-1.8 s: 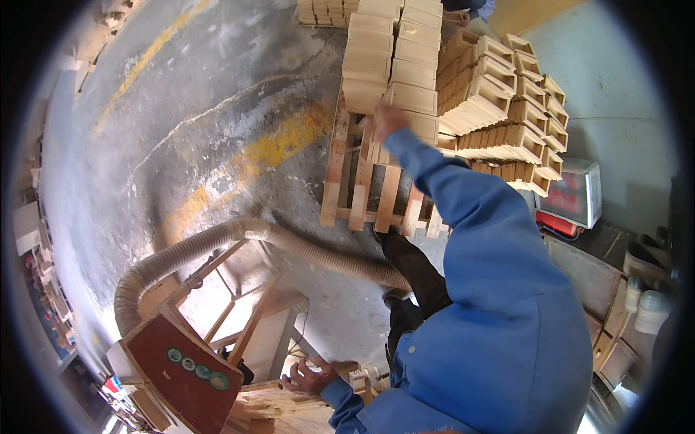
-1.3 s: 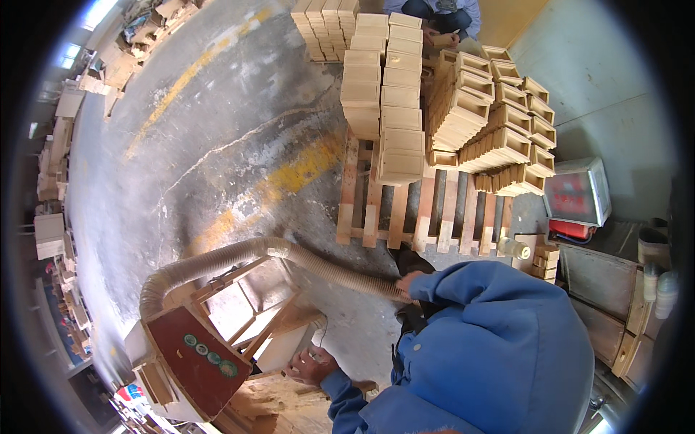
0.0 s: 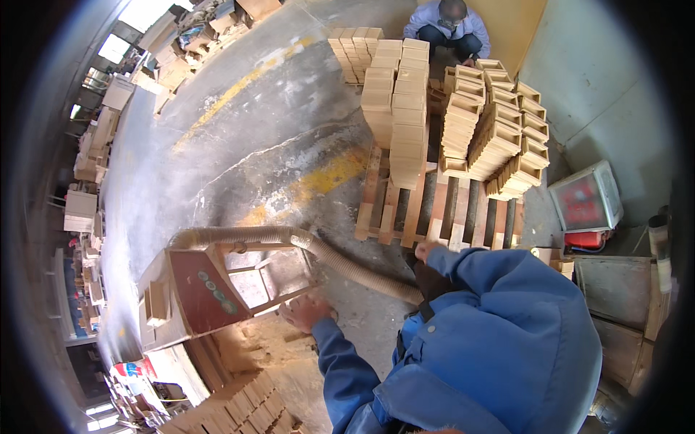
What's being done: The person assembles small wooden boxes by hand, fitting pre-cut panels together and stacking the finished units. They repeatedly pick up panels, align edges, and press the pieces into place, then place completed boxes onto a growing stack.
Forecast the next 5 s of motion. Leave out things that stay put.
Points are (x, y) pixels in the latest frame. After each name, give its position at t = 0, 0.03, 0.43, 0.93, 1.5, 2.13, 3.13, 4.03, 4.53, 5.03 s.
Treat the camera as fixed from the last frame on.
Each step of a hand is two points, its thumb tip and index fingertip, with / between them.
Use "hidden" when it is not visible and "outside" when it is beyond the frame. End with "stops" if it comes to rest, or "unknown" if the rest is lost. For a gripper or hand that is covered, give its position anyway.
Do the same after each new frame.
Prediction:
right hand: (417, 254)/(419, 252) (416, 240)/(419, 239) (417, 94)/(420, 94) (404, 74)/(410, 71) (407, 78)/(408, 78) (409, 123)/(411, 122) (414, 145)/(416, 149) (405, 161)/(408, 151) (388, 99)/(397, 86) (387, 90)/(392, 75)

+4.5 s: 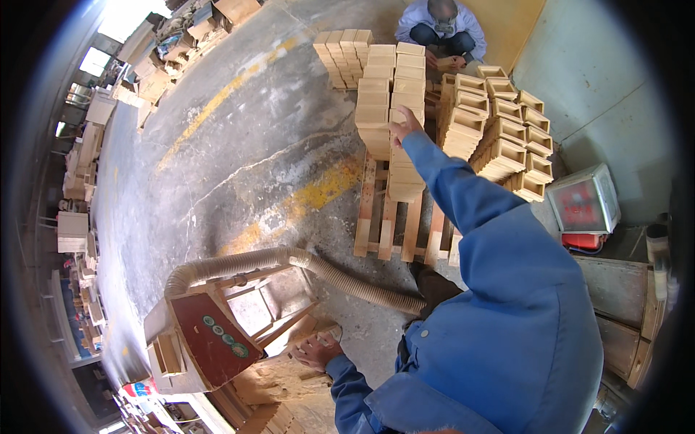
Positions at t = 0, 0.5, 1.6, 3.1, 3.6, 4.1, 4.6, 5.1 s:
right hand: (388, 122)/(397, 105) (383, 107)/(388, 88) (407, 106)/(413, 91) (398, 132)/(399, 129) (408, 88)/(410, 87) (424, 110)/(423, 108) (407, 81)/(407, 69) (425, 101)/(424, 99)

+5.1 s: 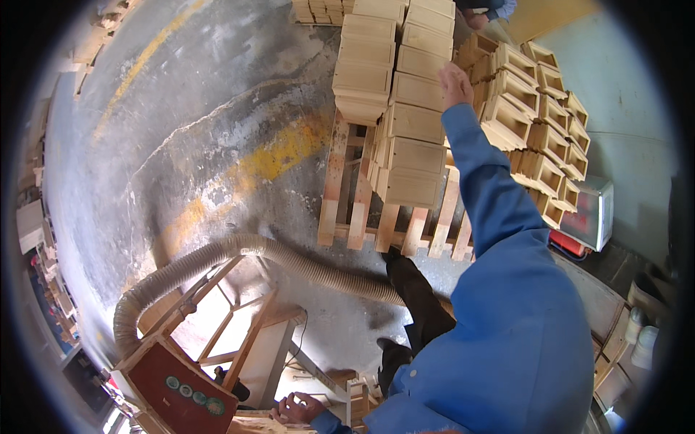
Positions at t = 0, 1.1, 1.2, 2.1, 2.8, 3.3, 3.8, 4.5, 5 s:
left hand: (294, 395)/(291, 396) (306, 383)/(296, 383) (312, 398)/(302, 400) outside outside outside outside outside outside
right hand: (450, 68)/(445, 62) (347, 229)/(341, 228) (340, 275)/(336, 274) outside outside outside outside outside outside

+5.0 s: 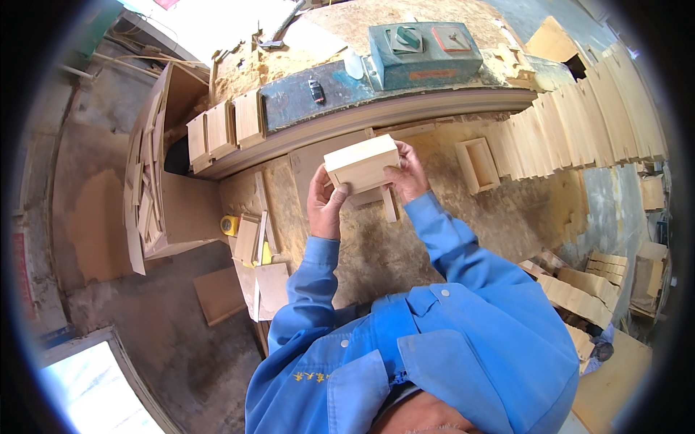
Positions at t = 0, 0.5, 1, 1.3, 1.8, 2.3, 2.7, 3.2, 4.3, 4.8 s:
small wooden box with recessed lid: (363, 165) (347, 140) (334, 142) (337, 142) (335, 143) (335, 148) (357, 184) (370, 190) (355, 174) (363, 134)
left hand: (345, 186)/(328, 165) (324, 147)/(329, 150) (309, 153)/(320, 150) (314, 151)/(321, 151) (311, 152)/(319, 152) (313, 161)/(312, 153) (337, 208)/(318, 175) (347, 211)/(330, 176) (338, 190)/(331, 173) (341, 138)/(347, 145)
right hand: (384, 170)/(387, 151) (361, 130)/(363, 133) (347, 136)/(358, 139) (356, 136)/(358, 141) (353, 137)/(356, 143) (359, 133)/(356, 132) (407, 163)/(377, 155) (430, 155)/(390, 163) (384, 171)/(385, 146) (385, 125)/(381, 133)

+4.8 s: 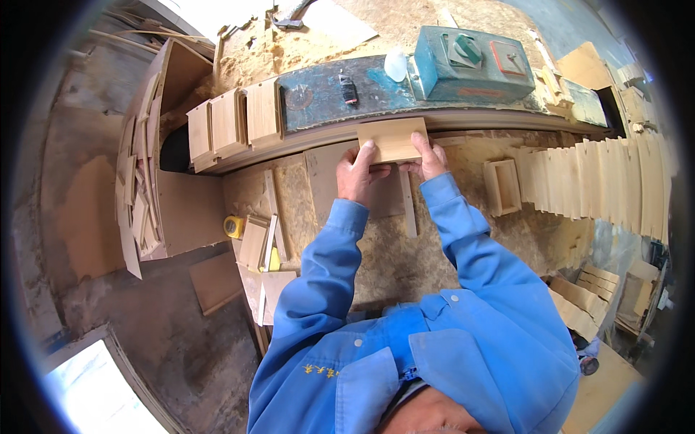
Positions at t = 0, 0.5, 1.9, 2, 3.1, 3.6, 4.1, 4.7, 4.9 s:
small wooden box with recessed lid: (392, 141) (372, 144) (387, 202) (386, 200) (377, 159) (381, 163) (383, 166) (379, 161) (383, 176)
left hand: (368, 143)/(370, 148) (345, 147)/(350, 152) (357, 222)/(349, 192) (355, 220)/(348, 194) (377, 185)/(361, 165) (382, 190)/(362, 168) (385, 193)/(364, 170) (371, 167)/(367, 160) (384, 197)/(368, 172)
right hand: (415, 132)/(406, 138) (395, 136)/(388, 137) (419, 179)/(404, 152) (421, 172)/(404, 149) (387, 182)/(394, 163) (391, 189)/(400, 169) (395, 190)/(405, 170) (388, 188)/(399, 171) (400, 199)/(410, 176)

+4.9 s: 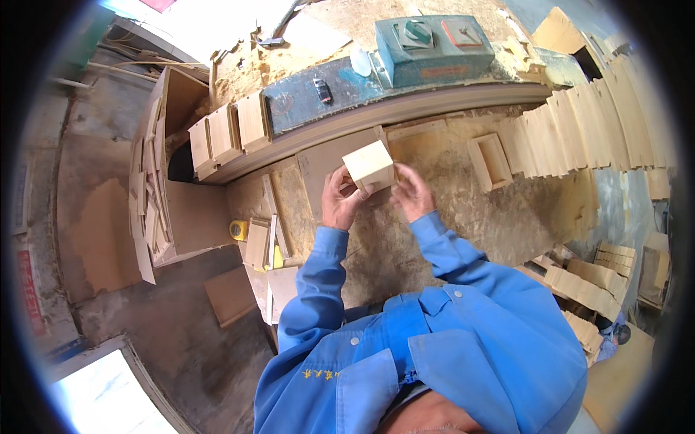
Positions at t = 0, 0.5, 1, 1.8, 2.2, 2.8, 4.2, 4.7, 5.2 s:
small wooden box with recessed lid: (369, 167) (376, 182) (361, 152) (359, 154) (368, 174) (376, 177) (372, 170) (361, 174) (373, 185)
left hand: (371, 184)/(355, 165) (371, 195)/(362, 177) (345, 148)/(350, 153) (342, 148)/(348, 153) (351, 173)/(351, 164) (351, 212)/(343, 185) (342, 191)/(336, 173) (331, 191)/(338, 178) (363, 195)/(391, 194)
right hand: (390, 187)/(397, 164) (385, 177)/(380, 156) (364, 134)/(364, 141) (364, 137)/(363, 141) (377, 158)/(374, 134) (406, 155)/(399, 152) (399, 158)/(395, 154) (369, 189)/(389, 149) (389, 175)/(363, 166)

